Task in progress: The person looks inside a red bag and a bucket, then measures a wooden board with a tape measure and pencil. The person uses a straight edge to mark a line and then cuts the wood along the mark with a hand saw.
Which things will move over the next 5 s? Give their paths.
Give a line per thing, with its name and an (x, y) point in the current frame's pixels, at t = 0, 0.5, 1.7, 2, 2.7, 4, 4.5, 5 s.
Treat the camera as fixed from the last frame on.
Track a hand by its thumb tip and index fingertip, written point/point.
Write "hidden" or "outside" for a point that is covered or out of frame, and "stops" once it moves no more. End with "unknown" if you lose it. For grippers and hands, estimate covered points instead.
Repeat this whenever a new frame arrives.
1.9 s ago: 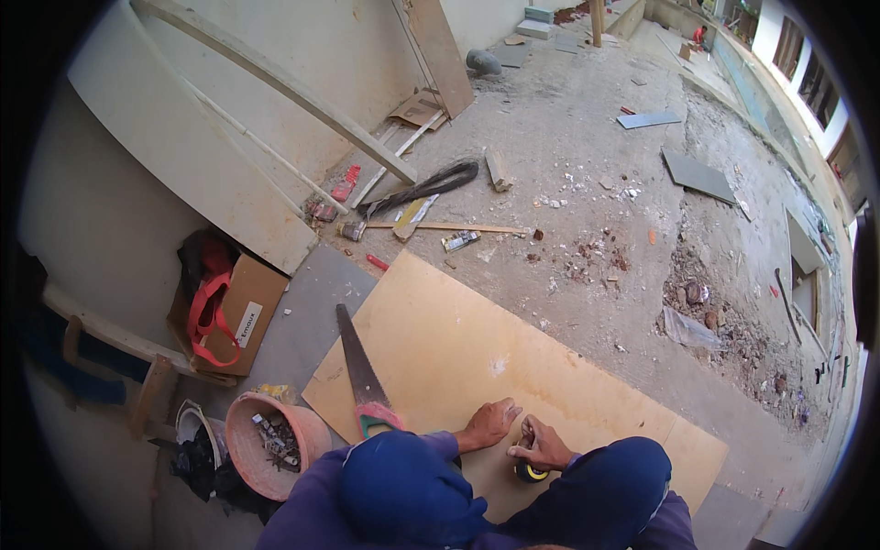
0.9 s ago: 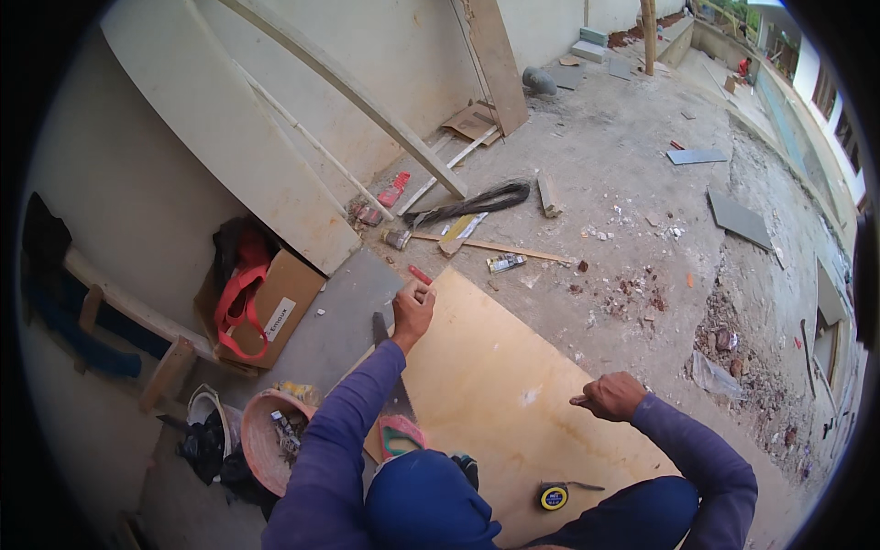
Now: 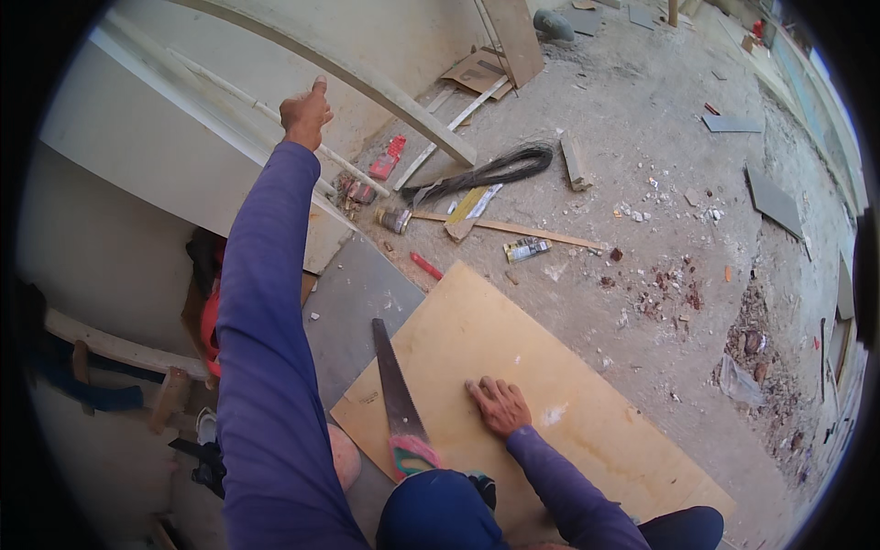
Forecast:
long grey straight edge bar: (344, 71) (307, 50) (789, 95) (825, 281) (808, 394) hidden (816, 326) (671, 492)
thin nail-like marking pencil: hidden hidden hidden hidden hidden hidden outside (659, 499)
left hand: (323, 77)/(320, 96) (309, 40)/(301, 60) unknown
right hand: (484, 401)/(471, 382) (488, 401)/(477, 384) (783, 264)/(849, 220) (787, 382)/(829, 356) (761, 472)/(790, 401) unknown

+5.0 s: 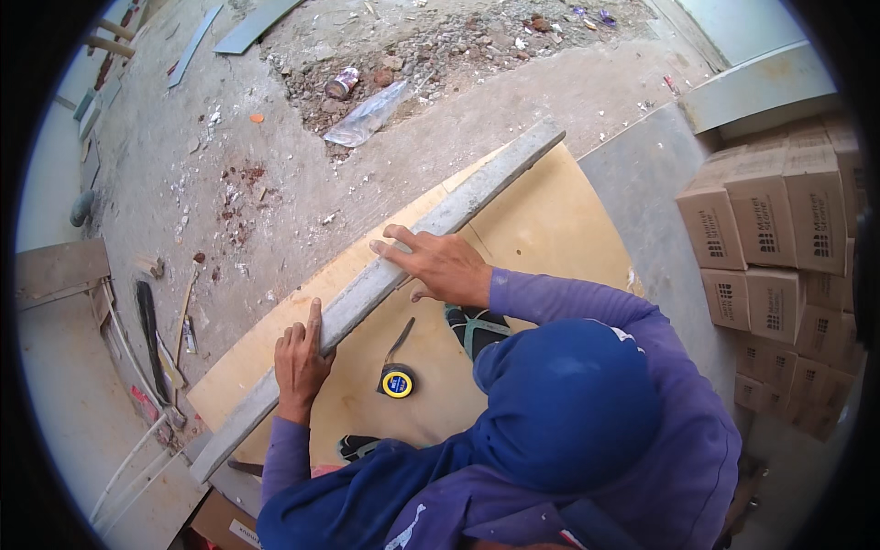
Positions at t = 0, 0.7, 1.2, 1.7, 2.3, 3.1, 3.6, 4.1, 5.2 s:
long grey straight edge bar: (378, 279) (337, 355) (374, 318) (381, 321) (337, 344) stops
thin nail-like marking pencil: (406, 282) hidden hidden hidden hidden hidden hidden (676, 132) hidden
left hand: (330, 351)/(314, 299) (382, 350)/(363, 311) (108, 503)/(92, 478) unknown
right hand: (418, 293)/(384, 246) (463, 285)/(445, 255) (465, 283)/(455, 248) (461, 285)/(450, 250) (433, 274)/(423, 218) unknown

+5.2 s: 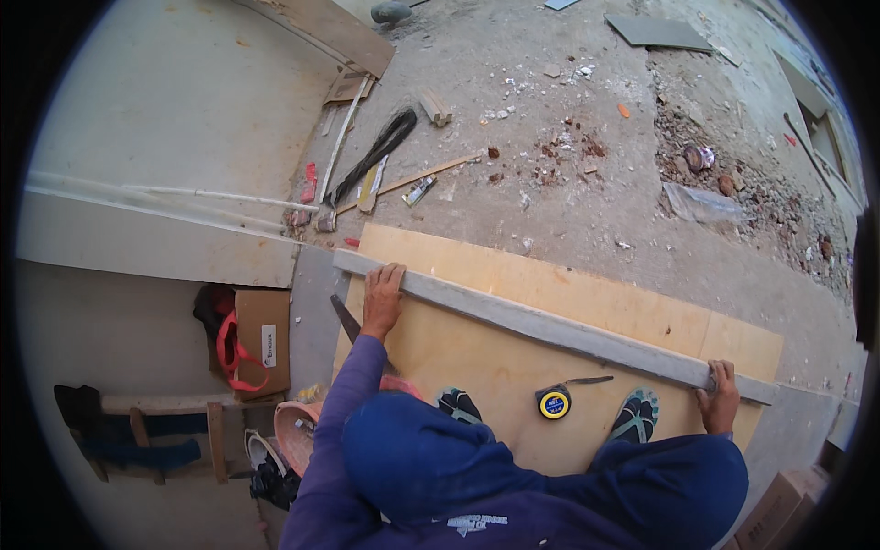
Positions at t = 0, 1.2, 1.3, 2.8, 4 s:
long grey straight edge bar: (557, 331) (518, 323) (518, 323) (508, 329) (587, 357)
left hand: (400, 295)/(403, 267) (344, 256)/(339, 265) (343, 256)/(338, 265) (348, 263)/(339, 269) (340, 262)/(331, 272)
right hand: (700, 396)/(712, 365) (719, 407)/(728, 374) (719, 407)/(728, 374) (716, 415)/(727, 387) (710, 408)/(723, 382)

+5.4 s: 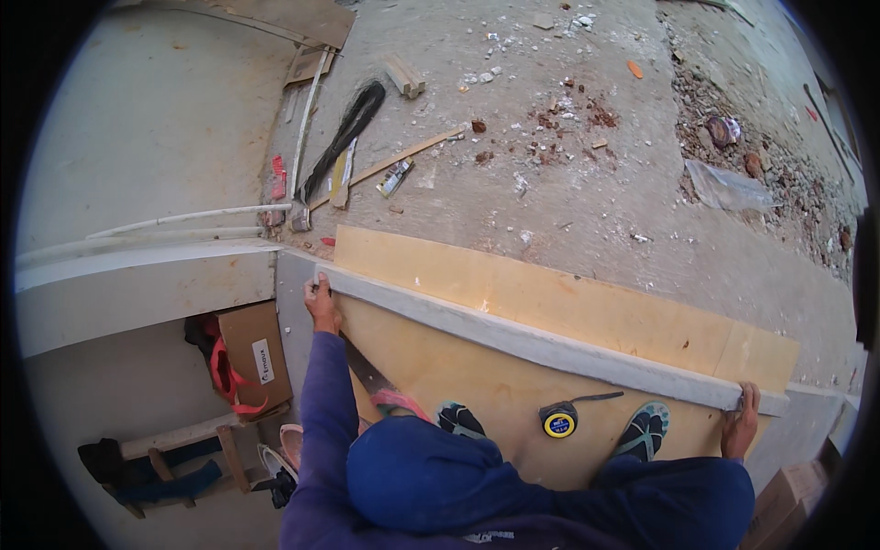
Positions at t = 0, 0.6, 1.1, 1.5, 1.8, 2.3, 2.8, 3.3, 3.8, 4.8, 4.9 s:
long grey straight edge bar: (529, 344) (553, 348) (629, 372) (624, 362) (623, 364) (628, 365) (572, 349) (550, 346) (567, 349) (614, 363) (615, 359)
right hand: (731, 414)/(744, 385) (731, 414)/(745, 387) (779, 414)/(779, 418) (778, 399)/(773, 401) (778, 400)/(769, 400) (782, 402)/(775, 404) (785, 405)/(781, 406) (787, 401)/(786, 396) (785, 404)/(781, 403) stops

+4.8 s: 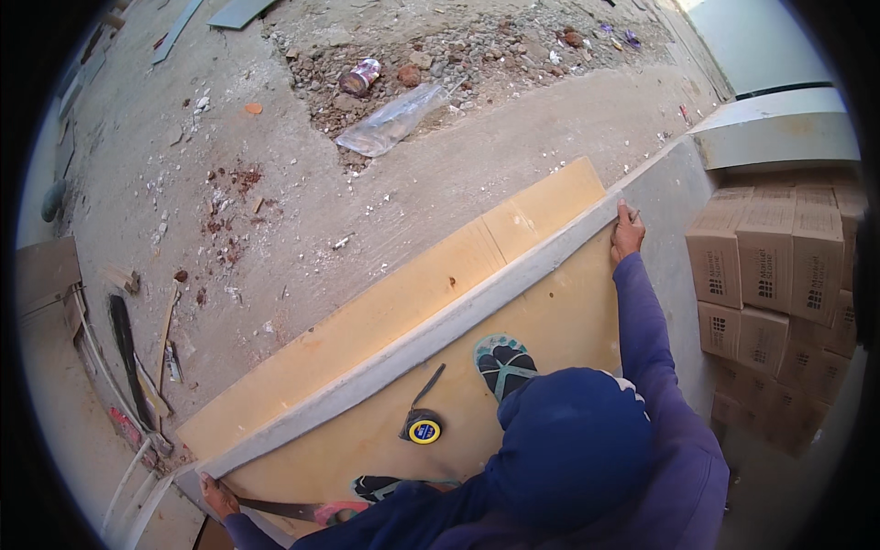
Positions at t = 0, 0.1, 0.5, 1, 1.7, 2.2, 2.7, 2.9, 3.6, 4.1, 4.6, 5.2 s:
long grey straight edge bar: (424, 342) (420, 340) (392, 357) (326, 403) (275, 422) (263, 437) (262, 436) (276, 423) (334, 398) hidden hidden (339, 397)
thin nail-like marking pencil: (635, 216) (635, 212) (608, 144) (229, 358) (216, 427) (210, 443) (205, 457) (225, 445) (337, 376) (361, 357) (322, 378) (283, 397)
left hand: (199, 470)/(202, 463) (197, 469)/(198, 467) (240, 448)/(209, 451) (308, 415)/(255, 447) (319, 393)/(262, 429) (314, 396)/(269, 425) (314, 399)/(269, 431) (320, 396)/(267, 430) (319, 405)/(263, 438) unknown
right hand: (620, 199)/(615, 206) (621, 197)/(616, 203) (598, 144)/(589, 152) (223, 353)/(230, 341) (218, 421)/(218, 415) (200, 449)/(199, 446) (209, 451)/(210, 450) (223, 437)/(222, 438) (361, 364)/(351, 366) (375, 350)/(366, 343) (343, 375)/(342, 372) (294, 387)/(293, 379)

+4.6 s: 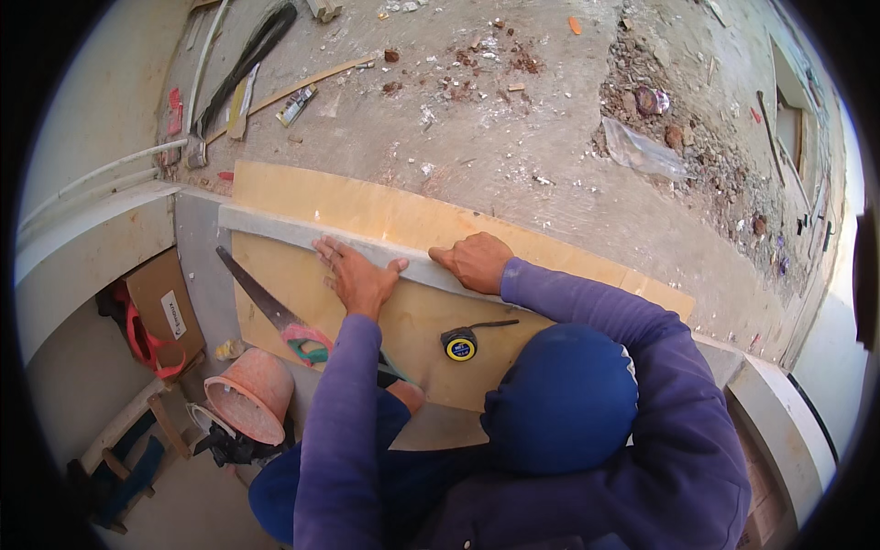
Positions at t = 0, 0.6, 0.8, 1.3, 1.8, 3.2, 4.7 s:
long grey straight edge bar: hidden (431, 271) (429, 271) (424, 269) (421, 270) (400, 262) (388, 256)
thin nail-like marking pencil: (441, 250) (388, 230) (411, 243) (351, 222) hidden hidden hidden
right hand: (456, 263)/(453, 259) (409, 234)/(411, 227) (430, 249)/(435, 245) (369, 226)/(378, 221) (456, 255)/(467, 253) (393, 234)/(399, 228) (306, 204)/(308, 201)

